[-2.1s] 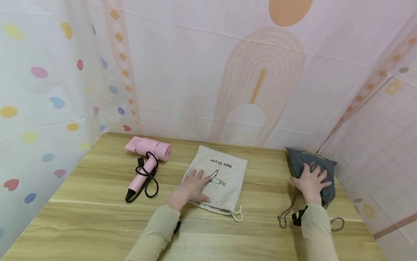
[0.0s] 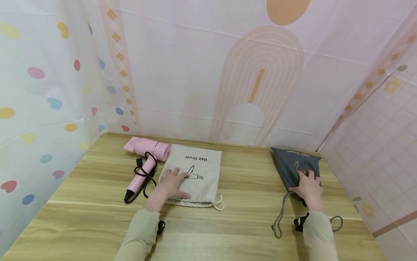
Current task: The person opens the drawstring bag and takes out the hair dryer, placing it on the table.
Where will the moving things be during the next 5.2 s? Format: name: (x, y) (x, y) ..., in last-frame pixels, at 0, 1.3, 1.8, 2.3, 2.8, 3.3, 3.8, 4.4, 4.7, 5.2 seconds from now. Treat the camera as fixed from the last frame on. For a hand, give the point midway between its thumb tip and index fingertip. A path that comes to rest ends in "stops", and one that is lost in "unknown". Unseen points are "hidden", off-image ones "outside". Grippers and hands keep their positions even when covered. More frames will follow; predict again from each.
dark gray drawstring bag: (298, 172) (258, 170) (250, 171) (244, 170) stops
right hand: (283, 179) (241, 178) (233, 178) (227, 178) (233, 179) (240, 190) (238, 194) stops

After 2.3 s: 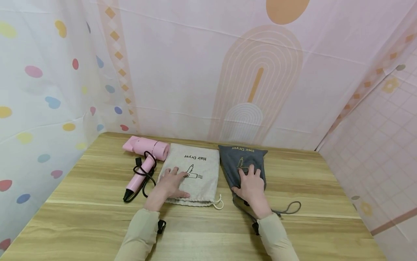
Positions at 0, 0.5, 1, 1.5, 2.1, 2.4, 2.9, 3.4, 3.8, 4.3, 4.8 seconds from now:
left hand: (179, 183) (179, 183) (204, 180) (228, 188) (231, 191) (233, 191) (232, 191) (231, 189) (227, 189) (222, 189) (227, 188)
right hand: (226, 178) (233, 178) (239, 189) (238, 194) (238, 194) (238, 195) (239, 195) (242, 194) (246, 193) stops

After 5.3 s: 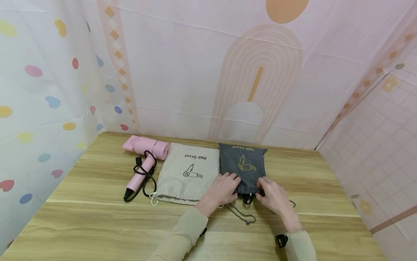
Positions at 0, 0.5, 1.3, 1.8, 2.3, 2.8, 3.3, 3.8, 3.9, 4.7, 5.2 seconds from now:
dark gray drawstring bag: (243, 168) (243, 168) (244, 170) (243, 170) (244, 170) (244, 169) (244, 169) (244, 171) (245, 171) (250, 179) (250, 181)
white hair dryer: hidden hidden (248, 194) (248, 194) (248, 194) (248, 194) (251, 190) (254, 191) (256, 191) (270, 192) (272, 193)
left hand: (228, 186) (225, 186) (218, 185) (216, 183) (219, 185) (223, 188) (226, 189) (226, 189) (226, 191) (230, 184) (222, 178)
right hand: (247, 191) (248, 191) (259, 193) (272, 191) (252, 200) (245, 195) (241, 192) (245, 188) (247, 188) (259, 190) (260, 188)

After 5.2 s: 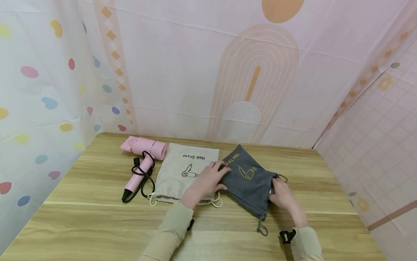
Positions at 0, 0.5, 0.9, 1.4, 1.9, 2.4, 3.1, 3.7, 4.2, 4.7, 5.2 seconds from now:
white hair dryer: (270, 191) (271, 191) (273, 191) (275, 191) (279, 191) (281, 191) (280, 189) (281, 189) (284, 189) stops
left hand: (220, 177) (208, 170) (207, 171) (206, 171) (206, 172) (208, 174) (208, 174) (207, 173) (206, 176) (213, 180) (210, 179)
right hand: (258, 187) (257, 186) (258, 187) (261, 189) (265, 188) (265, 187) (265, 186) (267, 187) stops

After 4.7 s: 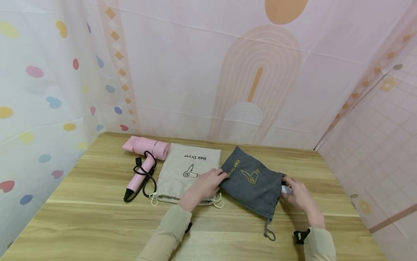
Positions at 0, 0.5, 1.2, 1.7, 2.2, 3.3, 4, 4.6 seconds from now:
dark gray drawstring bag: (251, 182) (252, 182) (251, 184) (252, 184) (251, 187) (246, 198) stops
left hand: (214, 181) (212, 180) (210, 182) (214, 186) (220, 184) (219, 171) (214, 168) (213, 168)

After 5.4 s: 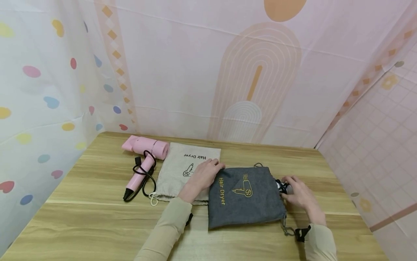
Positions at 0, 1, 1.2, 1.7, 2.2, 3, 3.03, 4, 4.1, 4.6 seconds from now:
dark gray drawstring bag: (246, 195) (246, 189) stops
left hand: (212, 168) (219, 182) (221, 188) (219, 195) (218, 196) (218, 196) (218, 196) (224, 201) stops
right hand: (271, 187) (273, 186) (273, 186) (274, 185) (280, 186) (282, 189) (282, 189) (284, 191) stops

